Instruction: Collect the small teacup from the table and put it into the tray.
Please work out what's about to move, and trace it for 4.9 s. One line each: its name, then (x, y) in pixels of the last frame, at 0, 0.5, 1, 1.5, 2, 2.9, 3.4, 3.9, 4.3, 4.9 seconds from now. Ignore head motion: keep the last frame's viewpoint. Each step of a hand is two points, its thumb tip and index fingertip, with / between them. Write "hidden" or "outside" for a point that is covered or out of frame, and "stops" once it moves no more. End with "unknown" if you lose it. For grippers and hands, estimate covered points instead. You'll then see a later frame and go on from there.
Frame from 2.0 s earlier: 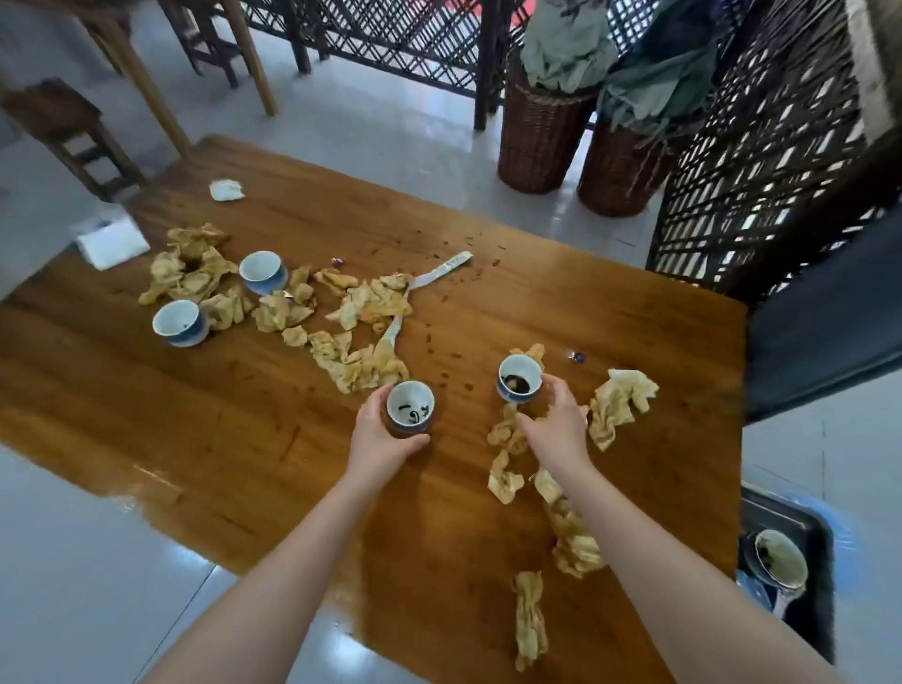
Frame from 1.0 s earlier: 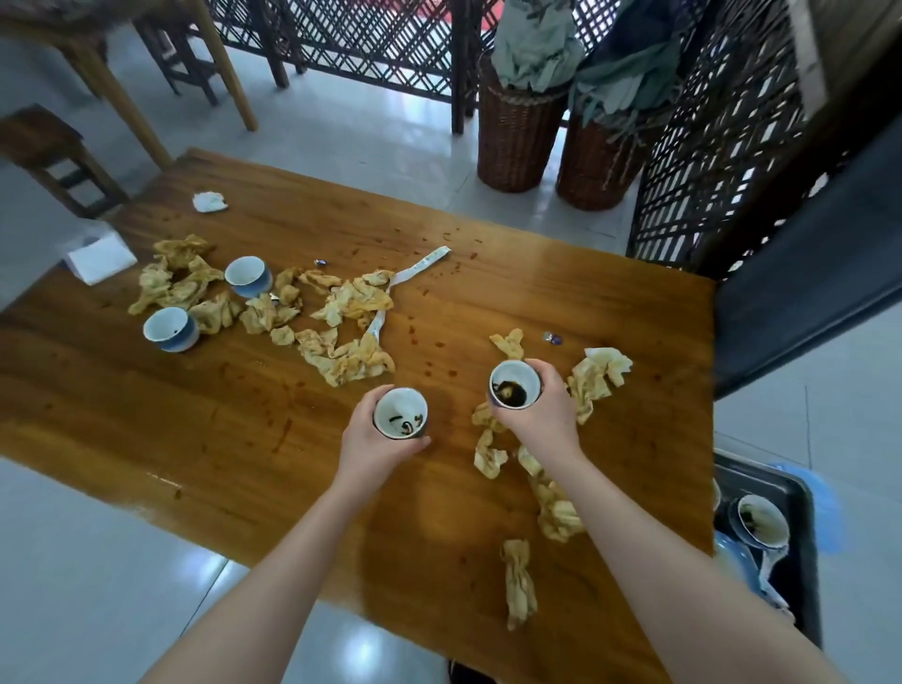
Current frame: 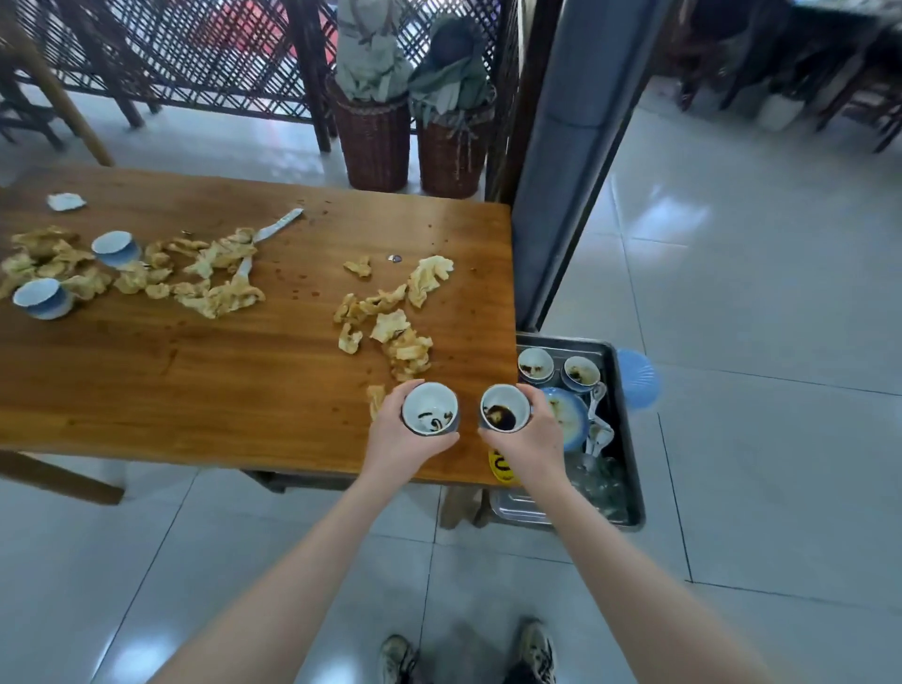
small blue and white teacup: (430, 410) (573, 457) (550, 483) (520, 481) (521, 466) (521, 460) (521, 460) (521, 460) hidden hidden
small teacup with dark dregs: (505, 410) (628, 456) (596, 488) (552, 492) (552, 469) (553, 468) (553, 468) (553, 468) (553, 468) hidden
left hand: (458, 438)/(427, 385) (599, 485)/(568, 436) (573, 507)/(544, 467) (538, 497)/(513, 465) (536, 483)/(515, 450) (538, 503)/(518, 461) (564, 501)/(551, 464) (459, 431)/(441, 397) (286, 418)/(264, 388) (66, 403)/(35, 385)
right hand: (477, 432)/(511, 388) (604, 474)/(628, 440) (576, 507)/(595, 474) (535, 506)/(554, 479) (539, 483)/(555, 457) (546, 494)/(565, 464) (584, 494)/(596, 461) (521, 430)/(533, 394) (377, 394)/(384, 358) (223, 351)/(224, 316)

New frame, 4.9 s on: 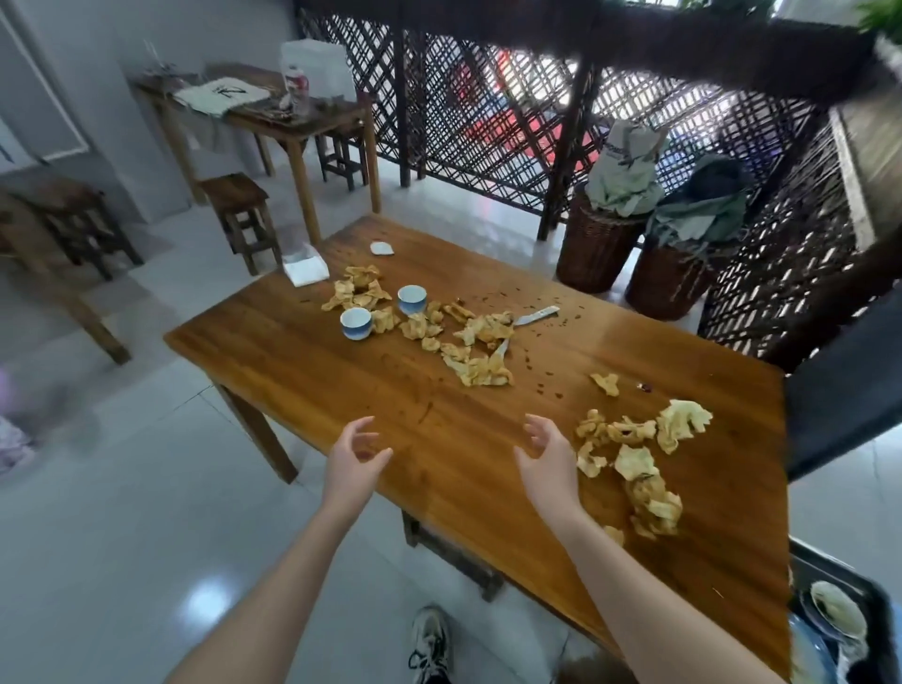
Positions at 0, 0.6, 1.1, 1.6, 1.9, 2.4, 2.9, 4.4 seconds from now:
small blue and white teacup: (357, 323) (357, 323) (357, 323) (357, 321) (362, 299) (433, 315) (529, 401) outside
small blue and white teacup: (411, 299) (411, 299) (411, 299) (413, 298) (416, 293) (493, 332) (603, 465) outside
left hand: (392, 443)/(374, 416) (318, 357)/(300, 339) (349, 325)/(337, 299) (363, 336)/(361, 311) (370, 315)/(366, 291) (439, 337)/(440, 310) (531, 432)/(538, 392) (899, 639)/outside
right hand: (516, 447)/(526, 413) (414, 344)/(423, 323) (408, 307)/(425, 293) (397, 303)/(428, 289) (398, 297)/(428, 285) (469, 332)/(510, 327) (570, 459)/(624, 458) outside

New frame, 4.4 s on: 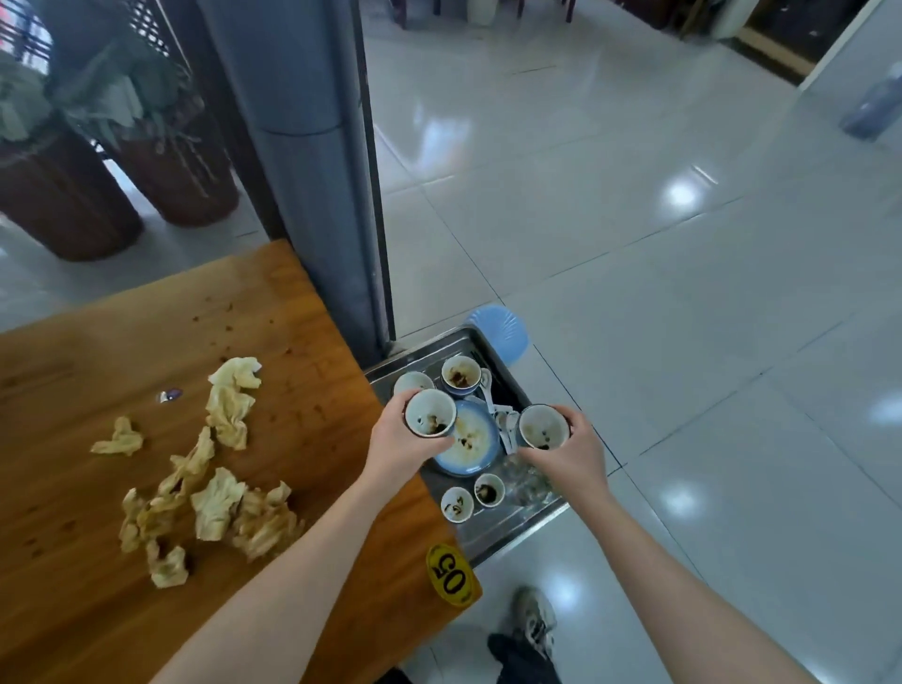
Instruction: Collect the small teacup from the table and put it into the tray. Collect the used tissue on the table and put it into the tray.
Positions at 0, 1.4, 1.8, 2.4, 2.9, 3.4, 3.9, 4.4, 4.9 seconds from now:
small blue and white teacup: (430, 415) (478, 543) (476, 537) (475, 537) (482, 536) (482, 536) (482, 536) hidden hidden
small blue and white teacup: (543, 429) (513, 520) (504, 521) (501, 522) (505, 521) (505, 521) (505, 521) hidden hidden
left hand: (455, 442)/(430, 397) (502, 547)/(465, 531) (503, 543)/(463, 527) (500, 543)/(457, 526) (499, 550)/(461, 525) (502, 527)/(486, 498) (440, 478)/(414, 452) (191, 570)/(146, 549) outside
right hand: (509, 453)/(543, 412) (508, 544)/(509, 501) (496, 544)/(501, 502) (495, 545)/(499, 500) (509, 536)/(509, 494) (548, 506)/(542, 466) (551, 408)/(535, 362) (405, 380)/(379, 324) (34, 562)/(12, 485)

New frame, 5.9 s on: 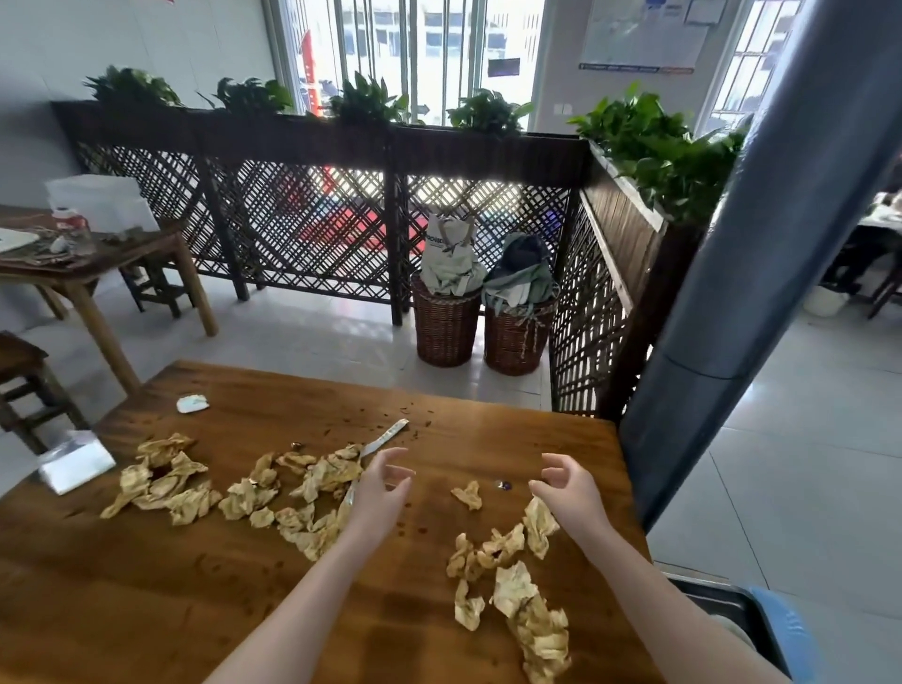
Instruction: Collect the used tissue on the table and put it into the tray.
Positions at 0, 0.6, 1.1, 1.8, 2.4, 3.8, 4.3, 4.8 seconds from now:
wad of brown-stained tissues: outside outside outside outside outside (519, 658) (532, 652) (530, 666)
left hand: (407, 477)/(408, 453) (336, 457)/(341, 437) (352, 492)/(359, 475) (420, 562)/(430, 540) (395, 602)/(405, 579) (347, 590)/(356, 566) (350, 590)/(358, 566) (367, 593)/(377, 569)
right hand: (530, 482)/(542, 455) (427, 474)/(448, 453) (482, 516)/(498, 496) (548, 666)/(575, 643) outside outside/(541, 619) outside/(541, 653) outside/(544, 667)

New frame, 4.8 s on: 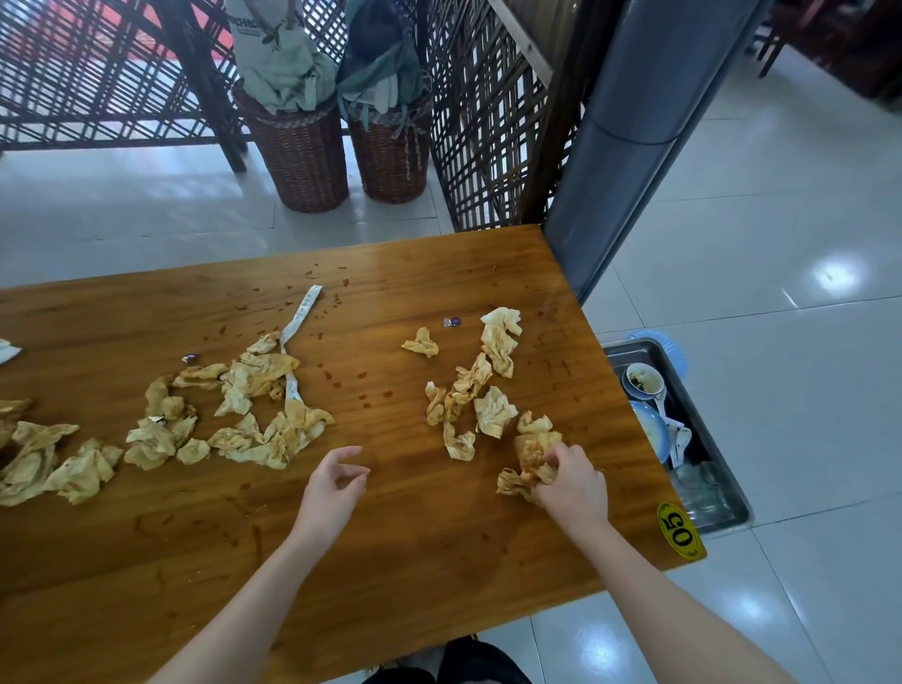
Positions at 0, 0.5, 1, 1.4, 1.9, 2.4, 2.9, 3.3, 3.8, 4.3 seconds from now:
wad of brown-stained tissues: (530, 467) (525, 473) (543, 451) (569, 446) (584, 451) (599, 465) (603, 451) (618, 461) (618, 453) (619, 470)
wad of pale crumpled tissues: (459, 443) (459, 443) (459, 443) (459, 443) (460, 442) (490, 437) (513, 408) (525, 416) (505, 441) (491, 447)
left hand: (361, 476)/(361, 451) (350, 481)/(349, 455) (371, 468)/(372, 442) (421, 445)/(422, 420) (458, 449)/(466, 422) (483, 445)/(491, 432) (518, 431)/(515, 389) (540, 439)/(527, 392) (495, 436)/(512, 427) (483, 447)/(498, 433)
right hand: (534, 480)/(542, 462) (531, 497)/(533, 454) (553, 478)/(550, 447) (571, 471)/(575, 441) (585, 468)/(589, 451) (598, 478)/(602, 464) (599, 465)/(608, 450) (612, 475)/(623, 458) (614, 467)/(623, 451) (616, 482)/(626, 469)

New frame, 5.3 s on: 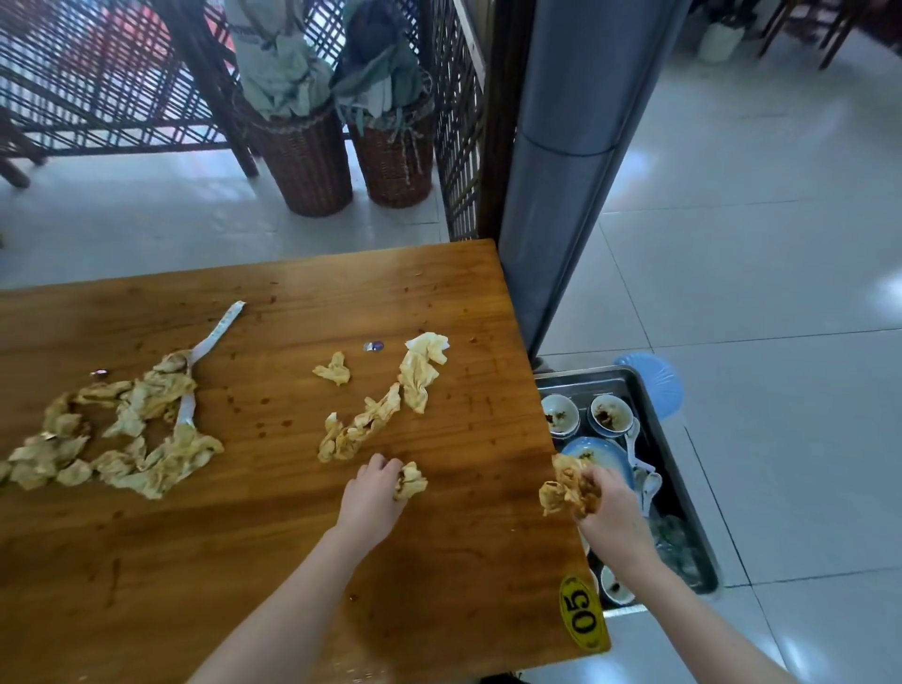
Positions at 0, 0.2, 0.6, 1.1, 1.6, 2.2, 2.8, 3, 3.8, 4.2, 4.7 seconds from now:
wad of brown-stained tissues: (569, 485) (575, 489) (582, 495) (620, 505) (632, 483) (626, 473) stops
wad of pale crumpled tissues: (409, 481) (408, 473) (425, 463) (548, 463) (604, 455) (595, 464) stops
long twisted stained tissue: (359, 424) (359, 424) (359, 424) (359, 424) (359, 424) (359, 424) (359, 424) (359, 424) (368, 420) (372, 419) (384, 412)
crumpled tissue with white tip: (421, 368) (421, 368) (421, 368) (421, 368) (421, 368) (421, 368) (421, 368) (421, 368) (420, 369) (422, 387) (449, 408)
left hand: (404, 492)/(401, 458) (402, 482)/(398, 465) (419, 475)/(416, 455) (548, 467)/(554, 448) (613, 452)/(612, 437) (626, 463)/(622, 412) (508, 431)/(505, 391) (441, 439)/(436, 399) (365, 451)/(344, 405) (363, 448)/(346, 405) (383, 438)/(375, 396)
right hand: (567, 503)/(568, 486) (574, 505)/(576, 489) (576, 519)/(582, 496) (628, 521)/(635, 492) (653, 494)/(650, 468) (654, 511)/(664, 475) (569, 456)/(575, 418) (514, 445)/(520, 405) (412, 392)/(411, 342) (425, 389)/(413, 377) (443, 408)/(441, 394)

